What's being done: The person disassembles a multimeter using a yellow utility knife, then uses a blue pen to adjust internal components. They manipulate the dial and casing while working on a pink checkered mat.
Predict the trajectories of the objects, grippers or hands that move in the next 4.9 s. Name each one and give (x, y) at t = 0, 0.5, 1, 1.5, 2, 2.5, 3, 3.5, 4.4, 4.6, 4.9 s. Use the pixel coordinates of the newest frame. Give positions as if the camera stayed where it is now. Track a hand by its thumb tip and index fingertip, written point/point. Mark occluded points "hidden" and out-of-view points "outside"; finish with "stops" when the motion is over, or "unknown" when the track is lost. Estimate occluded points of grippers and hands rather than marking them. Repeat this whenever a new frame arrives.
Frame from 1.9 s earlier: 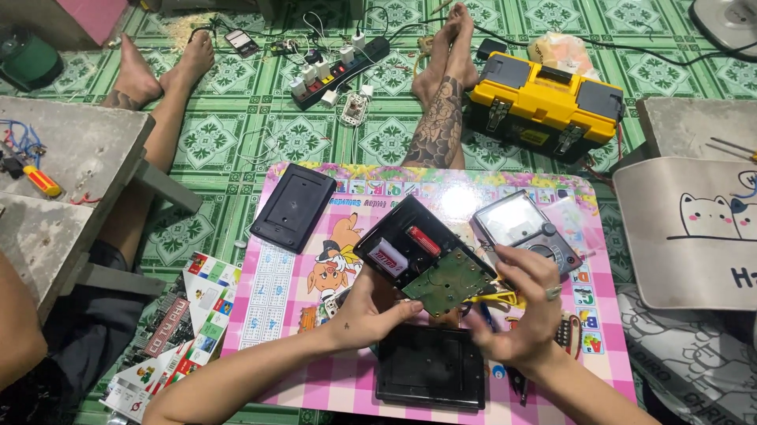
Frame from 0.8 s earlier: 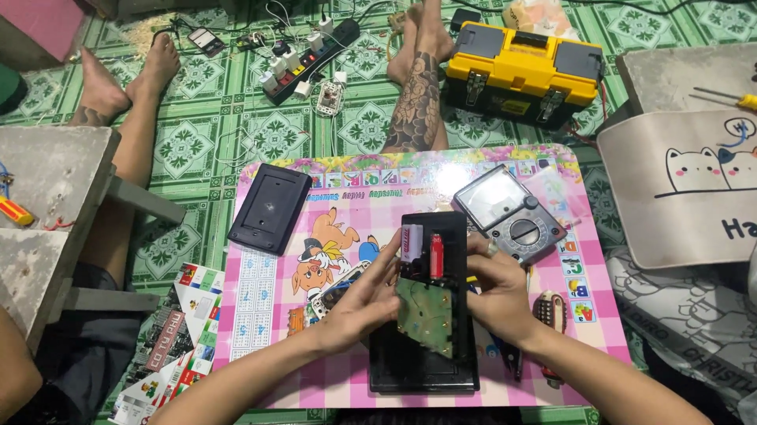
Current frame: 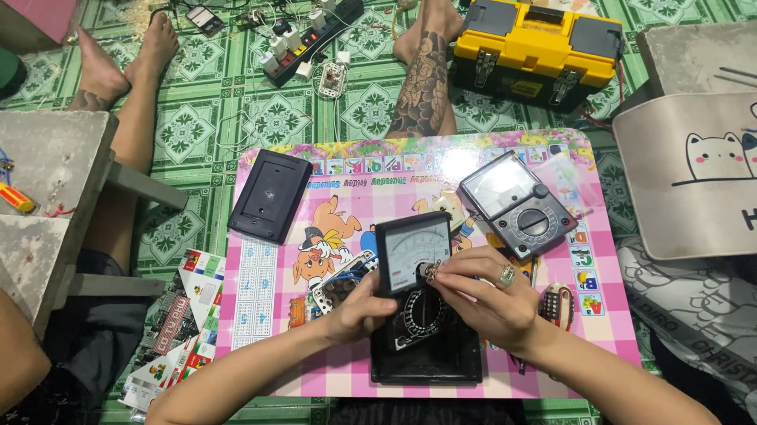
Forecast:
black analog multimeter with open back: (418, 279) (410, 273) (403, 271) (408, 279) (411, 280) (374, 251) (317, 198) (341, 188) (343, 200) stops
blue-handled cutting pliers: (513, 292) (513, 292) (513, 292) (513, 292) (513, 292) (513, 292) (513, 292) (513, 292) (473, 284) (465, 282) (454, 279)
small round metal meter coil: (429, 273) (412, 276) (406, 275) (410, 280) (413, 278) (373, 245) (310, 194) (338, 183) (342, 196) stops
left hand: (397, 306)/(425, 267) (411, 294)/(413, 259) (409, 288)/(414, 255) (409, 292)/(411, 251) (408, 292)/(409, 250) (366, 258)/(366, 228) (304, 206)/(297, 191) (332, 191)/(327, 172) (336, 200)/(332, 184) (337, 200)/(333, 185) (330, 209)/(330, 186)
right hand: (435, 279)/(439, 274) (425, 290)/(425, 282) (423, 274)/(412, 263) (421, 280)/(411, 264) (431, 282)/(417, 262) (566, 226)/(563, 222) (527, 303)/(517, 283) (505, 305)/(471, 296) (499, 301)/(481, 298) (489, 303)/(480, 298) (475, 286)/(473, 243)

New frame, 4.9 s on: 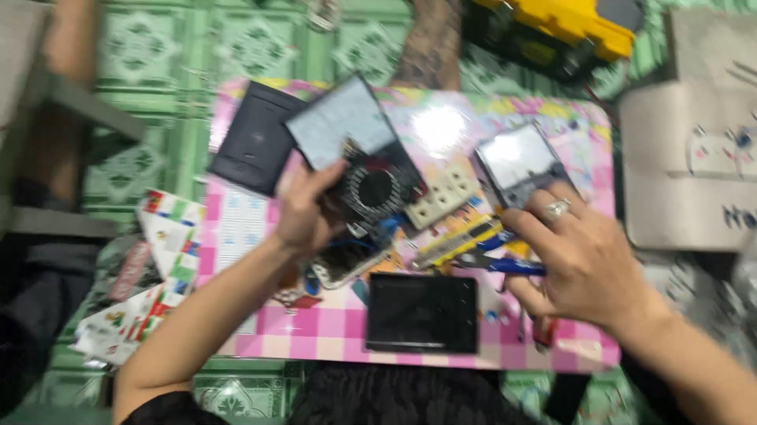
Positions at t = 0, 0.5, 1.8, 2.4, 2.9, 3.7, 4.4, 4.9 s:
black analog multimeter with open back: (355, 156) (378, 185) (391, 200) (390, 200) (377, 189) (379, 185) (400, 203) (402, 216)
blue-handled cutting pliers: (499, 260) (459, 245) (447, 239) (454, 240) (544, 257) (517, 242) hidden hidden
small round metal meter coil: (351, 149) (380, 187) (396, 208) (396, 206) (380, 191) (381, 188) (402, 212) (408, 224)
left hand: (343, 164)/(342, 136) (373, 203)/(381, 177) (397, 220)/(402, 205) (393, 217)/(399, 195) (373, 203)/(364, 185) (377, 201)/(379, 179) (397, 227)/(379, 153) (401, 245)/(386, 155)
right hand: (505, 265)/(508, 219) (446, 249)/(472, 207) (438, 241)/(458, 206) (442, 244)/(458, 207) (528, 271)/(535, 235) (500, 259)/(509, 215) (463, 226)/(442, 208) (423, 220)/(417, 221)

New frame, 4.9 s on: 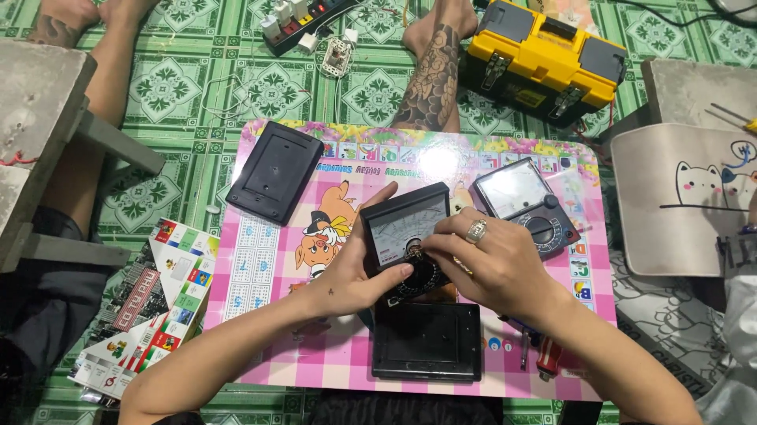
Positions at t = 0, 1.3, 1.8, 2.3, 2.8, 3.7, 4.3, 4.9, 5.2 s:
left hand: (408, 269)/(395, 186) (406, 257)/(396, 184) (399, 255)/(388, 179) (410, 270)/(396, 178) (407, 269)/(395, 178) (409, 255)/(395, 180) (413, 264)/(397, 181) (414, 274)/(397, 183) (417, 282)/(397, 183)
right hand: (430, 244)/(424, 245) (429, 250)/(417, 244) (434, 239)/(425, 239) (434, 234)/(431, 234) (431, 241)/(426, 246) (432, 244)/(427, 242) (428, 250)/(426, 251) (430, 255)/(428, 259) (427, 258)/(428, 261)

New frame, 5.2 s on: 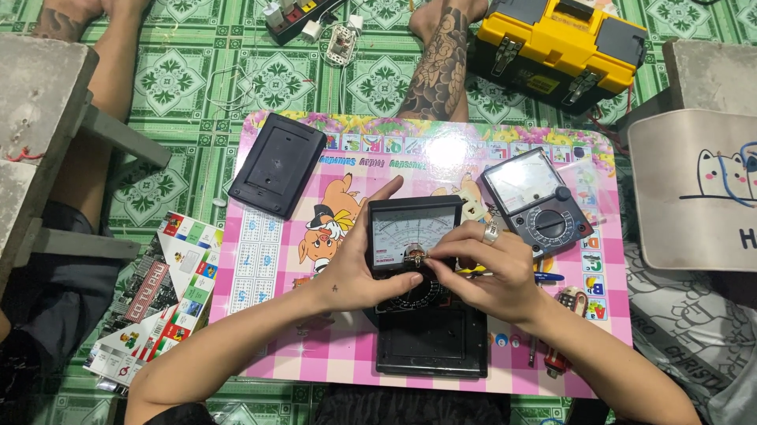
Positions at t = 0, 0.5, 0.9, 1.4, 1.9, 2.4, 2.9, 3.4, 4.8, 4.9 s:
left hand: (419, 280)/(398, 178) (417, 273)/(399, 178) (408, 264)/(395, 178) (411, 276)/(399, 178) (398, 277)/(393, 178) (403, 267)/(395, 180) (401, 265)/(399, 179) (392, 261)/(394, 177) (403, 259)/(396, 179) (404, 258)/(397, 178)
right hand: (430, 256)/(430, 259) (432, 251)/(430, 259) (431, 251)/(429, 259) (429, 254)/(429, 259) (433, 251)/(430, 262) (434, 256)/(435, 263) (435, 253)/(435, 258) (432, 255)/(435, 259) (427, 250)/(416, 245) (427, 251)/(419, 232)

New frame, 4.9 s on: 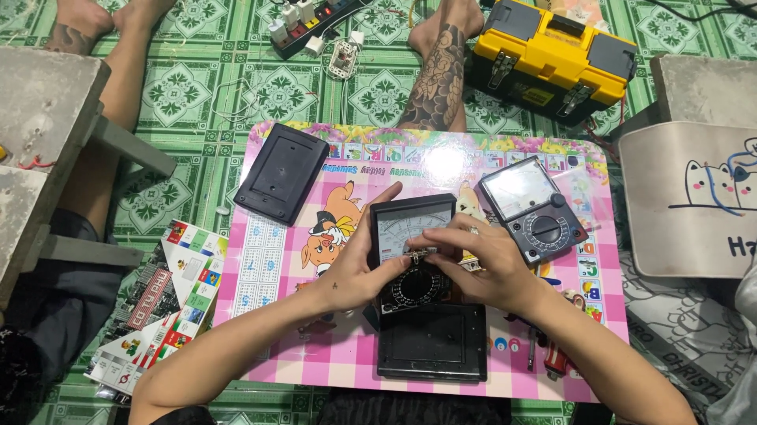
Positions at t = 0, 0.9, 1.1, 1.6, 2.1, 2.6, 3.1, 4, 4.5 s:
black analog multimeter with open back: (414, 253) (416, 263) stops
left hand: (404, 260)/(397, 183) (418, 271)/(414, 228) (419, 281)/(410, 257) (415, 269)/(409, 260) (409, 265)/(407, 258) (405, 266)/(413, 245) (410, 273)/(408, 261) (409, 258)/(418, 252) (410, 280)/(419, 236)
right hand: (425, 252)/(418, 233) (429, 262)/(423, 222) (427, 265)/(427, 229) (434, 261)/(435, 247) (442, 255)/(437, 270) (432, 265)/(424, 267) (434, 265)/(434, 265) (439, 261)/(435, 263) (445, 255)/(443, 254)

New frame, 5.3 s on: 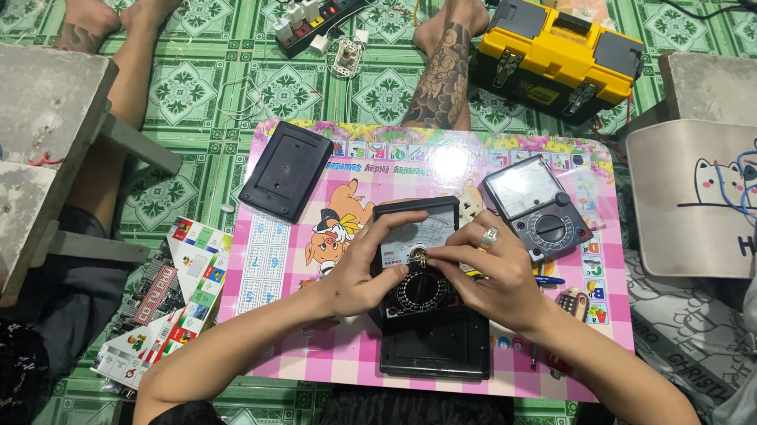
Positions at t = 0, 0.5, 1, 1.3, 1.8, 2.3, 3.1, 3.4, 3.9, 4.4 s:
left hand: (402, 264)/(422, 217) (397, 260)/(420, 203) (396, 260)/(419, 204) (401, 263)/(423, 207) (401, 254)/(416, 197) (397, 251)/(394, 176) (400, 260)/(400, 201) (400, 259)/(398, 201) (412, 256)/(426, 241) (407, 247)/(422, 237)
right hand: (434, 251)/(429, 255) (431, 247)/(429, 247) (429, 248)/(425, 247) (435, 247)/(437, 258) (435, 249)/(432, 247) (430, 243)/(427, 246) (431, 259)/(440, 271) (442, 262)/(433, 267) (436, 251)/(428, 250) (430, 249)/(426, 249)

